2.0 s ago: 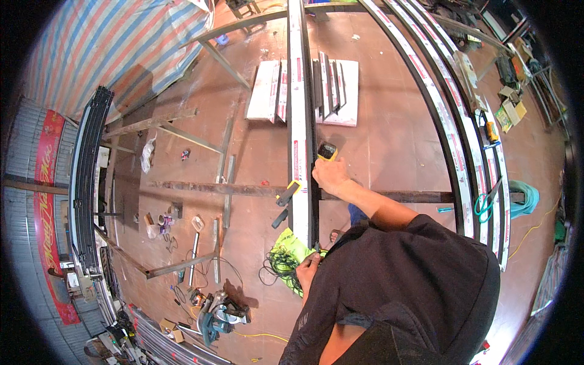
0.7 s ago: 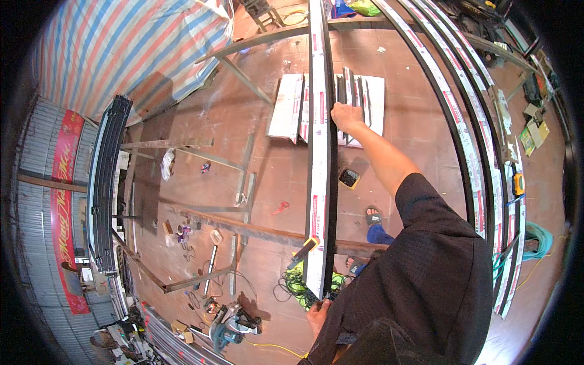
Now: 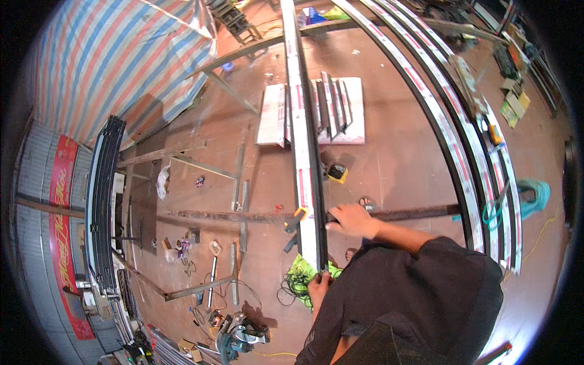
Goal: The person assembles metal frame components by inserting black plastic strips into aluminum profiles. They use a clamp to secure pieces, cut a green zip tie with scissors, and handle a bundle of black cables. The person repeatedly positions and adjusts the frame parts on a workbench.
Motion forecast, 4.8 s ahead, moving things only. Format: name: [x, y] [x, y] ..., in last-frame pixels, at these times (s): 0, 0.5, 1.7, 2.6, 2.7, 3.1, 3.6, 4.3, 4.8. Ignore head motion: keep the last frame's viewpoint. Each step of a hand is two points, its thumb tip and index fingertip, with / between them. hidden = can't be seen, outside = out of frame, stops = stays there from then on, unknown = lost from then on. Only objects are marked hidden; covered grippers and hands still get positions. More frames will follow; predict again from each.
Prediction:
long aluminum profile with white film: [304, 132] [309, 134] [292, 253] stops
teal-handled scissors: [495, 208] [495, 208] [496, 207] [506, 212] [502, 210] [402, 258] [358, 285] [353, 289] [397, 266]
black rubber seal strip: [321, 276] [317, 273] [305, 278] [319, 270] [323, 269] [325, 275] [328, 275] [329, 276] [326, 290]
left hand: [326, 273]/[328, 278] [319, 271]/[324, 271] [307, 275]/[310, 278] [322, 270]/[326, 273] [325, 270]/[328, 271] [330, 270]/[332, 271] [332, 273]/[332, 271] [331, 274]/[332, 273] [330, 289]/[327, 291]
right hand: [328, 228]/[335, 213] [323, 229]/[332, 213] [498, 193]/[503, 190] [504, 204]/[508, 191] [505, 203]/[507, 187] [398, 262]/[396, 253] [357, 296]/[362, 286] [346, 296]/[358, 289] [389, 271]/[397, 258]

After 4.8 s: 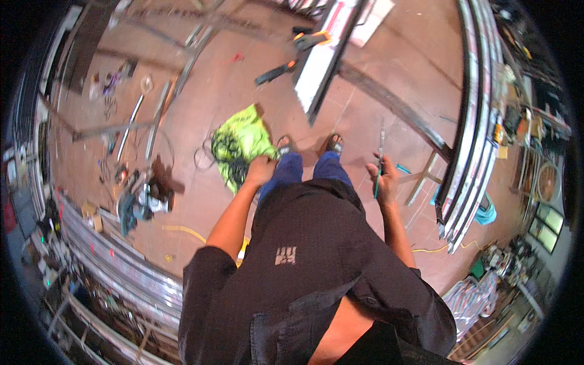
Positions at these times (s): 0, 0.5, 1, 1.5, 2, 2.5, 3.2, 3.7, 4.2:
long aluminum profile with white film: [328, 50] [328, 50] outside outside outside outside outside outside outside
teal-handled scissors: [380, 164] [473, 172] [473, 165] stops
left hand: [277, 158]/[270, 161] [256, 143]/[256, 151] [298, 71]/[270, 62] [310, 71]/[276, 56] [317, 71]/[282, 62] [327, 69]/[289, 61] [330, 68]/[292, 63] [326, 68]/[290, 62] [270, 69]/[258, 75]
right hand: [367, 165]/[375, 157] [465, 169]/[470, 174] [450, 143]/[467, 146] [450, 145]/[467, 147] [450, 145]/[468, 146] [460, 127]/[472, 127] [387, 108]/[392, 96] stops

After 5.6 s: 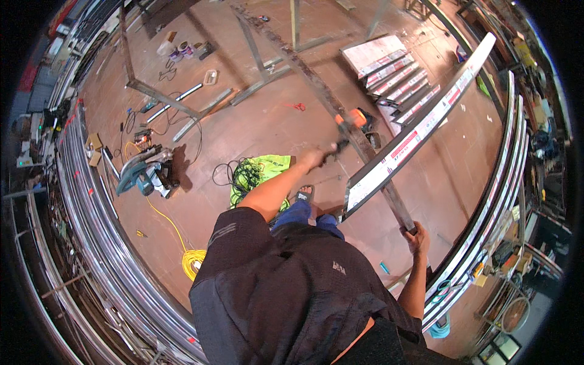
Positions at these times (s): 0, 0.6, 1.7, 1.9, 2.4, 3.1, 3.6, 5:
black and orange bar clamp: [347, 130] [306, 87] [283, 111] [292, 113] [316, 100] [306, 133] [301, 131] [314, 108]
left hand: [336, 146]/[323, 160] [300, 115]/[286, 106] [292, 139]/[286, 144] [293, 142]/[287, 144] [311, 127]/[297, 127] [321, 106]/[323, 110] [308, 102]/[313, 107] [253, 180]/[251, 183]
right hand: [402, 231]/[412, 224] [401, 231]/[412, 225] [400, 235]/[410, 228] [405, 227]/[413, 220] [347, 116]/[359, 95] [306, 102]/[314, 76] [299, 100]/[309, 74] [408, 216]/[409, 222]

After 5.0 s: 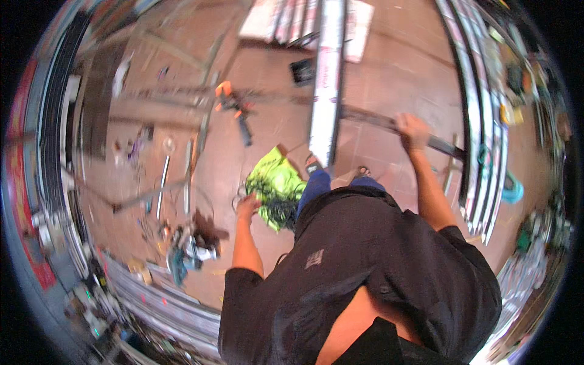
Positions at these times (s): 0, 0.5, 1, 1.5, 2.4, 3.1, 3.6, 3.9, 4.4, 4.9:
long aluminum profile with white film: [328, 73] [328, 73] [328, 73] [329, 16] [354, 31] [353, 35] [353, 38] [353, 37] [354, 30] [356, 20]
left hand: [255, 195]/[256, 198] [263, 213]/[266, 217] [259, 203]/[243, 203] [326, 110]/[288, 85] [366, 123]/[332, 105] [366, 121]/[330, 104] [368, 122]/[335, 108] [369, 122]/[336, 108] [370, 123]/[333, 105] [366, 122]/[332, 105]
right hand: [395, 118]/[402, 122] [387, 117]/[391, 120] [440, 132]/[442, 122] [476, 150]/[488, 146] [472, 181]/[480, 175] [470, 173]/[486, 167] [469, 144]/[482, 141] [471, 143]/[482, 141] [473, 144]/[486, 143] [472, 144]/[481, 140]

